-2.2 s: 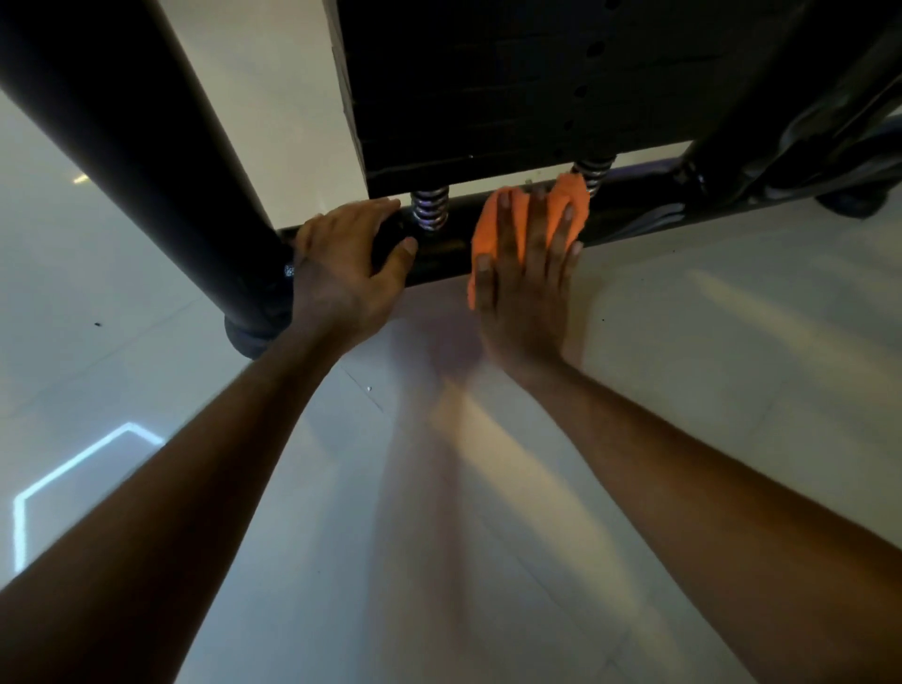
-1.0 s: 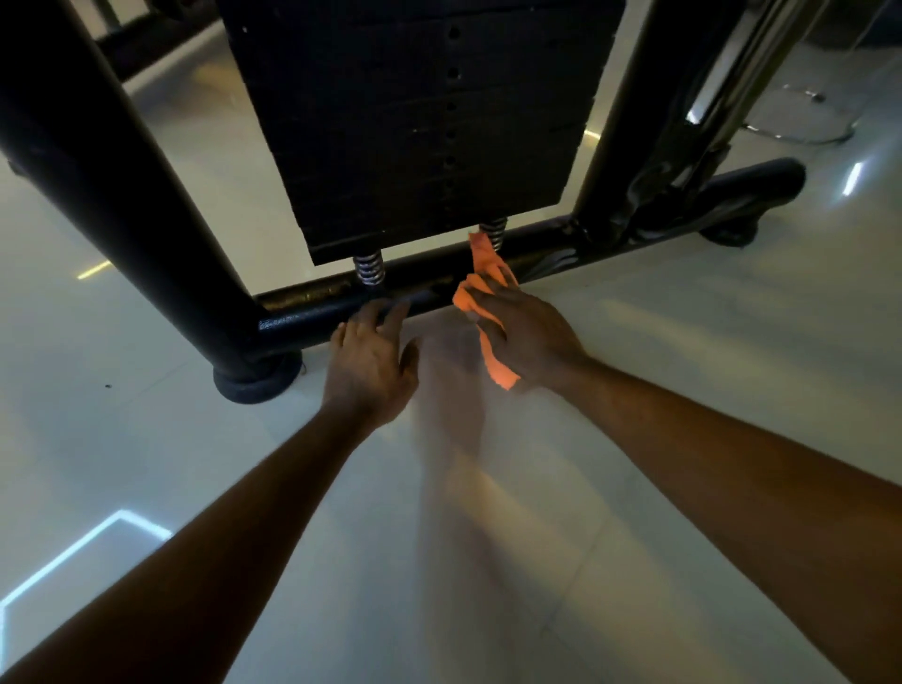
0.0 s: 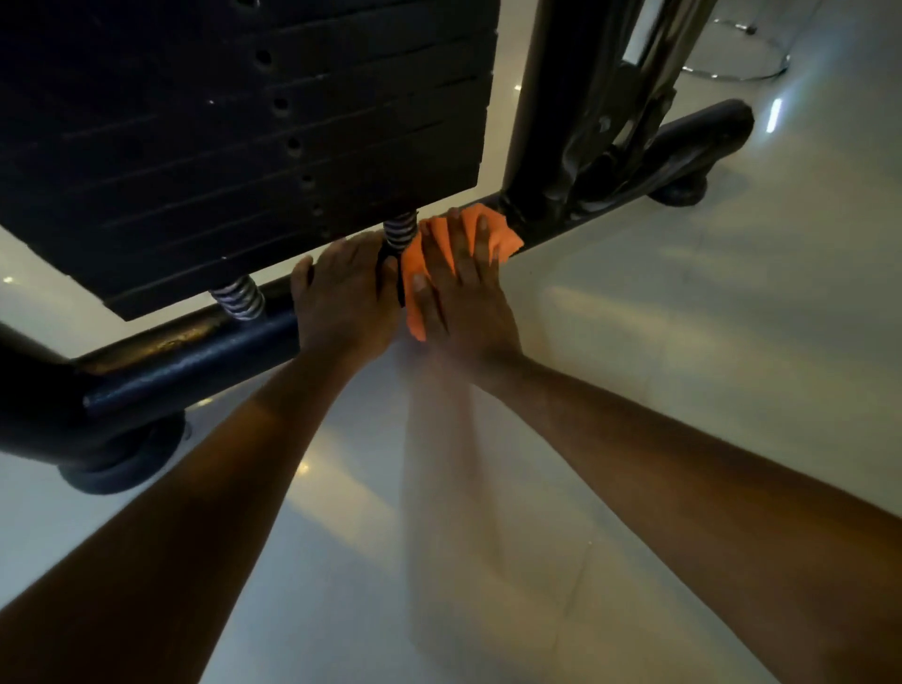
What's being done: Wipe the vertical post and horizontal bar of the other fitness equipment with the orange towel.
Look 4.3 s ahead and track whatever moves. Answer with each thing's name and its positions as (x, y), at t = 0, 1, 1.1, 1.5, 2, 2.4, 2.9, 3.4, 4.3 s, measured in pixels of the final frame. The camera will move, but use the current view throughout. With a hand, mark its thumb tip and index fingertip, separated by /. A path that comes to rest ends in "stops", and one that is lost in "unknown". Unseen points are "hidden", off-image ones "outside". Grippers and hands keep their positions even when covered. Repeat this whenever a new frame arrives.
orange towel: (451, 251) (484, 226) (487, 223) (485, 228) (616, 263) (613, 203) (606, 186) (605, 180) (680, 206)
left hand: (387, 257)/(382, 241) (398, 275)/(365, 238) (399, 276)/(366, 238) (399, 285)/(368, 240) (529, 262)/(515, 225) (540, 219)/(497, 193) (536, 214)/(492, 191) (537, 214)/(491, 189) (624, 232)/(587, 213)
right hand: (422, 274)/(434, 224) (471, 257)/(459, 210) (473, 245)/(470, 197) (466, 247)/(466, 199) (606, 235)/(595, 209) (613, 180)/(605, 158) (573, 203)/(575, 174) (564, 211)/(575, 170) (669, 215)/(664, 177)

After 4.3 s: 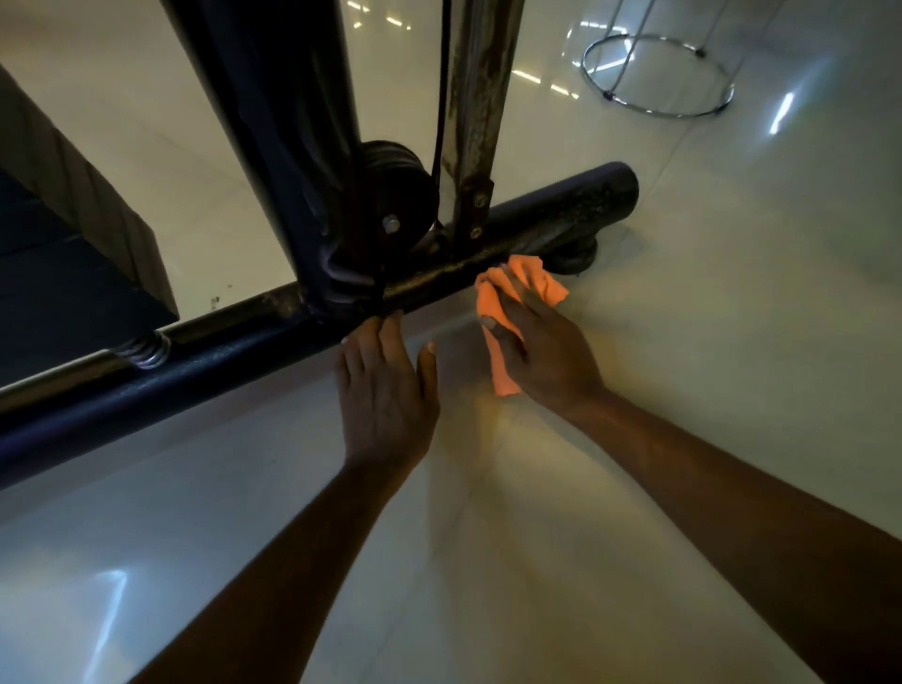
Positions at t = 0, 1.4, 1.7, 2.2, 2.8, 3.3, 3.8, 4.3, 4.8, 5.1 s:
orange towel: (507, 305) (567, 211) (568, 203) (597, 188) (593, 192) (588, 193) (592, 214) (680, 326) hidden hidden
left hand: (424, 342)/(389, 314) (466, 258)/(420, 226) (519, 293)/(511, 256) (525, 234)/(514, 191) (526, 236)/(516, 192) (535, 226)/(515, 196) (533, 239)/(519, 198) (566, 304)/(558, 270) unknown
right hand: (494, 315)/(492, 270) (546, 230)/(548, 191) (545, 232)/(541, 191) (587, 182)/(584, 168) (587, 192)/(583, 166) (581, 184)/(577, 171) (586, 207)/(582, 182) (678, 286)/(664, 266) unknown

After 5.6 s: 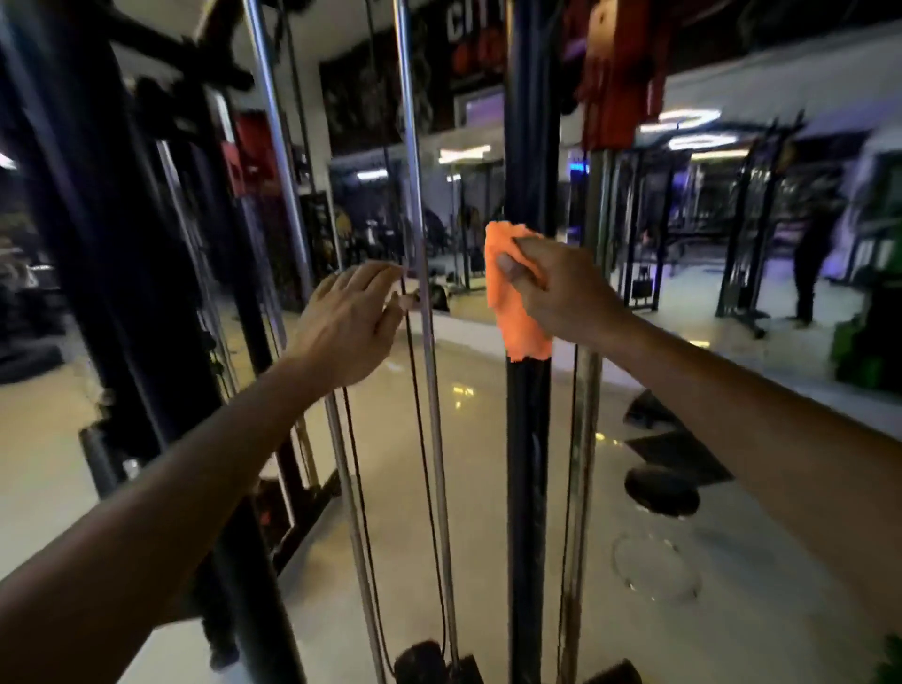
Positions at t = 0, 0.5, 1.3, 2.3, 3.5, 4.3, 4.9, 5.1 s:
orange towel: (513, 290) outside outside outside outside outside outside outside
left hand: (405, 297)/(400, 265) outside outside outside outside outside outside outside
right hand: (503, 261)/(502, 256) outside outside outside outside outside outside outside

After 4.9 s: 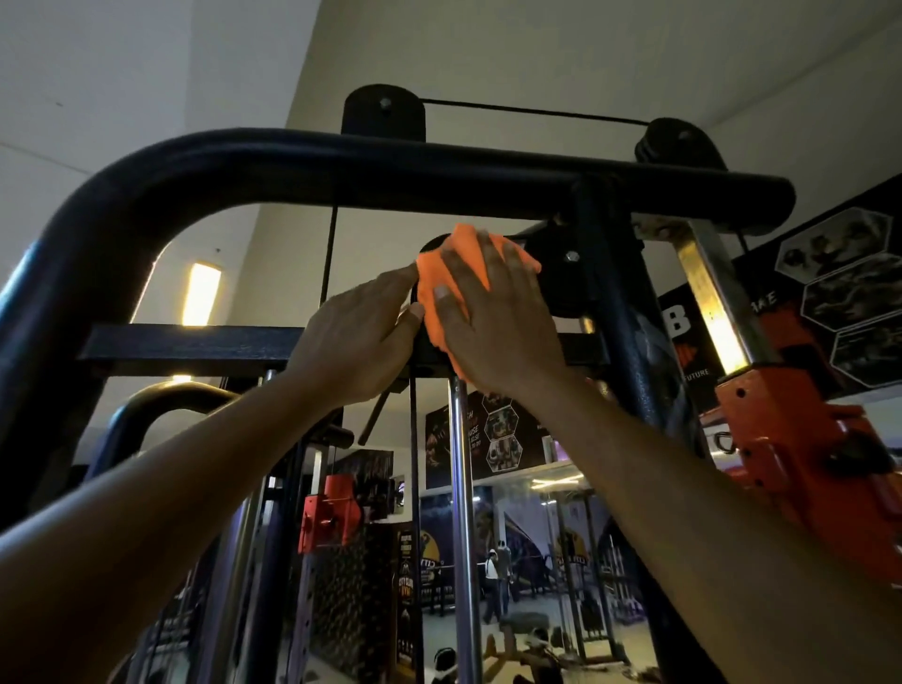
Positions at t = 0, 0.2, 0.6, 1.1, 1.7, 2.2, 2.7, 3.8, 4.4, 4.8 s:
orange towel: (465, 282) (483, 322) (505, 348) (572, 350) (661, 300) (625, 262) (608, 267) (650, 456) (639, 413) (644, 427)
left hand: (424, 306)/(421, 262) (423, 310)/(417, 259) (450, 339)/(461, 291) (487, 354)/(495, 303) (581, 329)/(579, 284) (582, 273)/(569, 238) (557, 267)/(553, 239) (581, 379)/(579, 324) (586, 396)/(581, 345) (574, 377)/(569, 329)
right hand: (443, 287)/(454, 238) (473, 323)/(474, 270) (497, 355)/(494, 324) (559, 354)/(575, 293) (657, 281)/(659, 254) (607, 267)/(630, 218) (610, 263)/(615, 218) (651, 457)/(653, 392) (637, 398)/(647, 337) (647, 411)/(663, 346)

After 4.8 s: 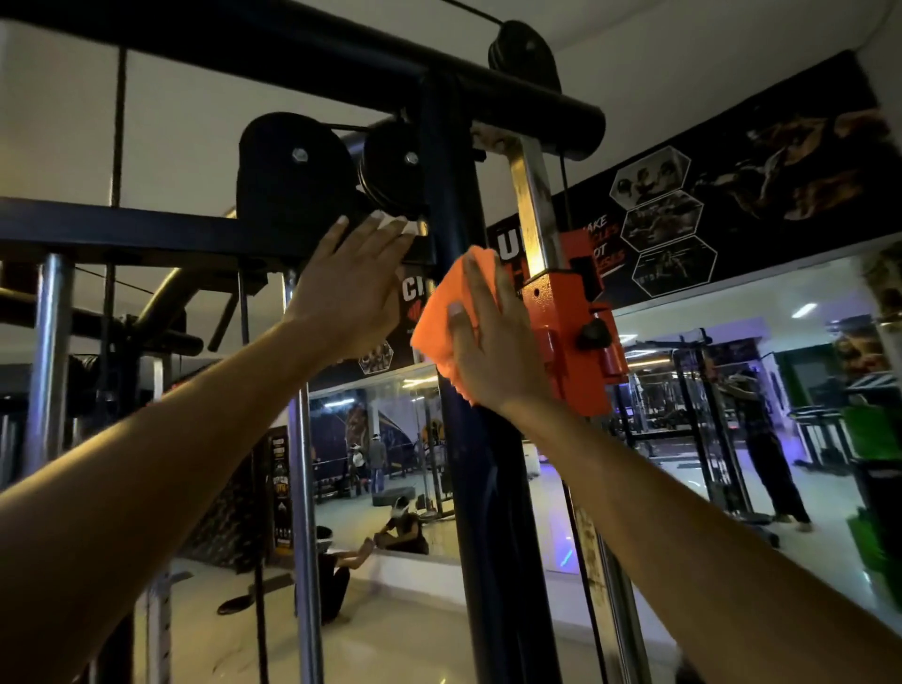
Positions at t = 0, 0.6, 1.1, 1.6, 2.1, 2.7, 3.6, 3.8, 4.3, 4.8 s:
orange towel: (457, 316) (463, 335) (475, 386) (479, 413) (479, 448) (483, 505) outside (505, 625) (514, 674) outside
left hand: (400, 273)/(402, 229) (429, 286)/(430, 262) (456, 298)/(421, 296) (462, 340)/(461, 342) (463, 374)/(459, 366) (464, 431)/(453, 412) (484, 526)/(464, 498) (485, 527)/(457, 501) (483, 576)/(461, 549) (498, 648)/(470, 618)
right hand: (459, 303)/(477, 249) (462, 329)/(475, 273) (472, 382)/(488, 326) (477, 407)/(496, 352) (479, 442)/(495, 385) (486, 497)/(505, 438) (516, 683)/(527, 600) (506, 630)/(525, 557) (514, 669)/(529, 592) outside/(543, 674)

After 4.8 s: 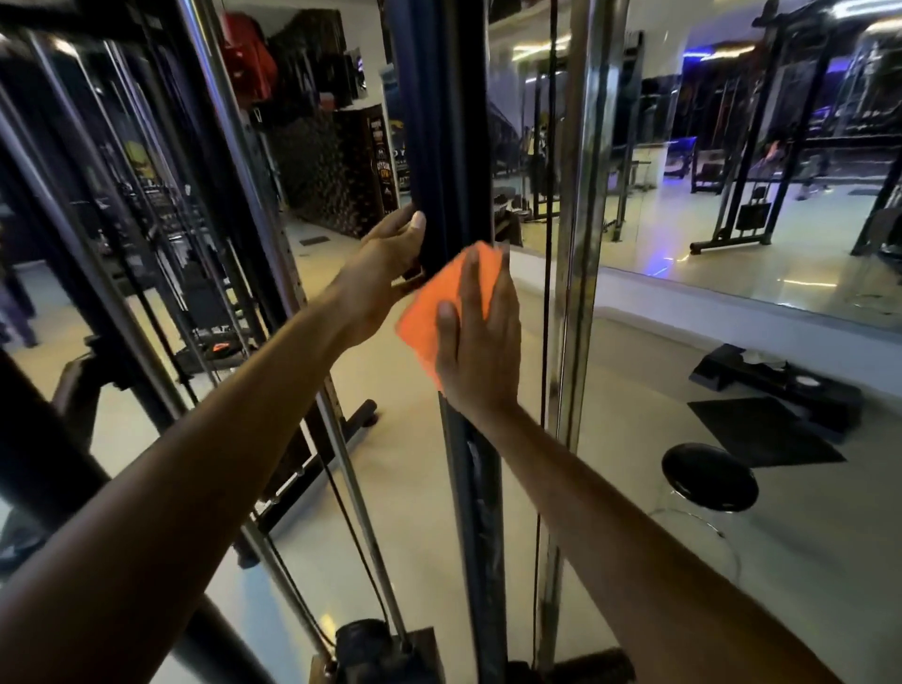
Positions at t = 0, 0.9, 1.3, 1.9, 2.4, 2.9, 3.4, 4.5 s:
orange towel: (451, 307) (457, 402) (459, 407) (470, 444) (475, 517) (477, 537) (477, 546) (478, 601)
left hand: (427, 220)/(422, 207) (436, 302)/(433, 282) (441, 347)/(438, 331) (454, 425)/(441, 408) (457, 451)/(456, 439) (456, 480)/(465, 466) (454, 507)/(473, 499) (467, 553)/(464, 520)
right hand: (447, 302)/(474, 253) (453, 412)/(476, 370) (456, 412)/(482, 368) (463, 452)/(487, 412) (461, 520)/(496, 481) (466, 545)/(489, 514) (469, 553)/(491, 524) (477, 599)/(489, 579)

